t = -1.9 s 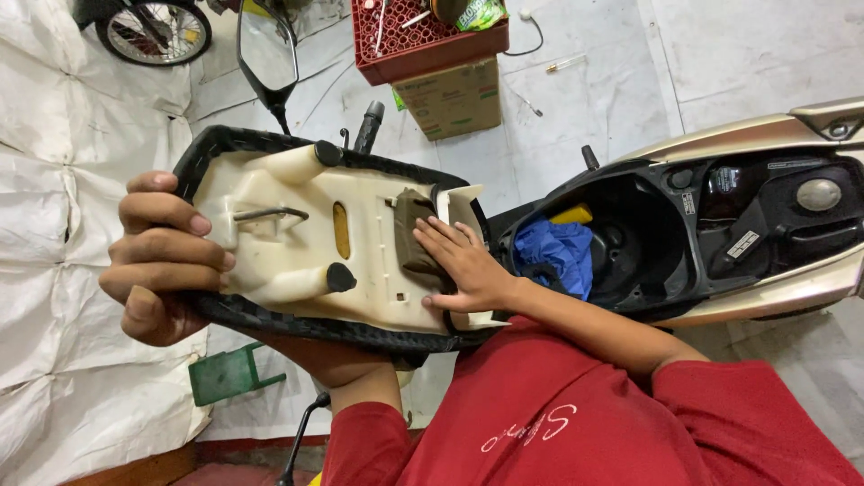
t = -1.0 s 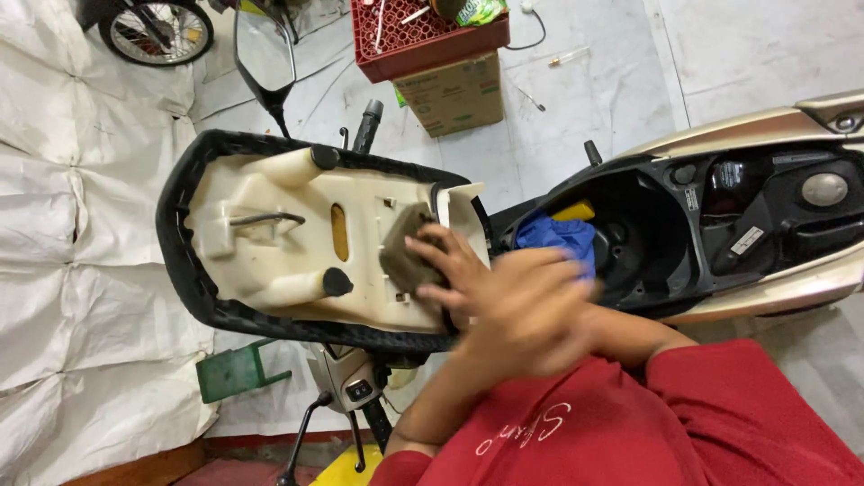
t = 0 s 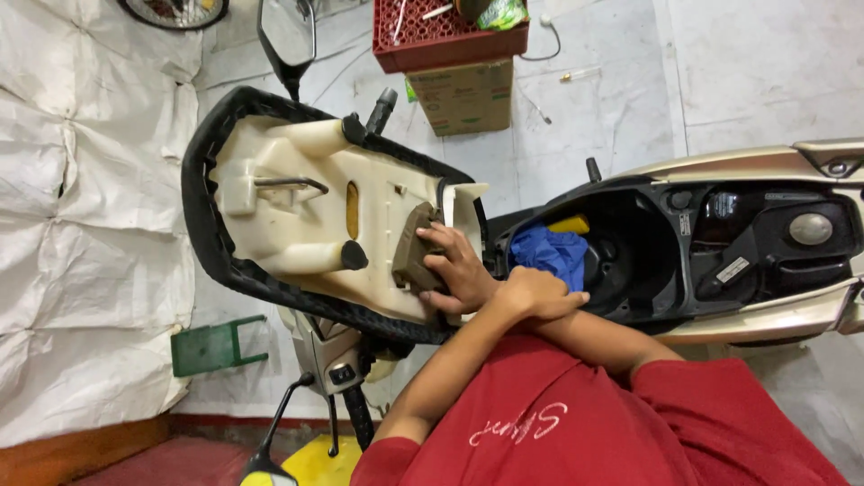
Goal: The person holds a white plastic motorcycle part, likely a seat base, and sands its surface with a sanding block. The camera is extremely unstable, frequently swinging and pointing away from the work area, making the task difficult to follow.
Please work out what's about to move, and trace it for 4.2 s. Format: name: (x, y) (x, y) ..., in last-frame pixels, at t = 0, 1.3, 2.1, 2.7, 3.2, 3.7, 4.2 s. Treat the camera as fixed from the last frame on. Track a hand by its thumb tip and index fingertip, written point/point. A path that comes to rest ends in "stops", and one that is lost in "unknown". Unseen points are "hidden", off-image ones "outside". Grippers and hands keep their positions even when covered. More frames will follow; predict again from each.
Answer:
left hand: (585, 299)/(554, 302) (590, 299)/(560, 291) (334, 153)/(310, 144) (301, 202)/(316, 148) (295, 200)/(301, 156) (301, 198)/(294, 187) (307, 201)/(302, 185)
right hand: (423, 294)/(427, 261) (433, 273)/(431, 243) (438, 271)/(436, 243) (421, 279)/(433, 253) stops

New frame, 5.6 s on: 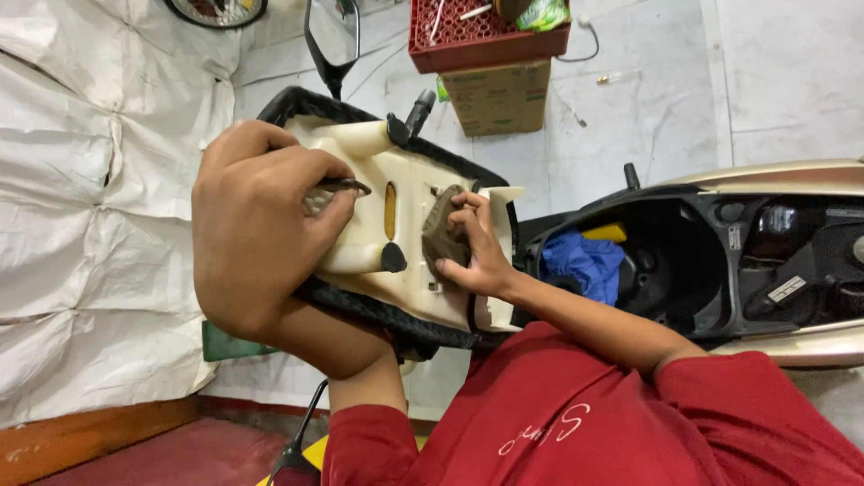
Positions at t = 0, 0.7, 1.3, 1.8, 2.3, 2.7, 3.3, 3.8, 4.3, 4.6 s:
left hand: (350, 189)/(340, 177) (376, 455)/(397, 430) (414, 421)/(404, 419) (340, 196)/(318, 169) (371, 200)/(358, 170) (351, 199)/(351, 175) (339, 211)/(338, 178) (332, 215)/(334, 181) stops
right hand: (444, 267)/(453, 227) (449, 243)/(464, 207) (448, 249)/(463, 212) (444, 239)/(457, 210) (448, 234)/(461, 207) (450, 233)/(461, 210) (429, 233)/(446, 214) (438, 261)/(449, 221) (445, 252)/(452, 219) (443, 241)/(444, 219)

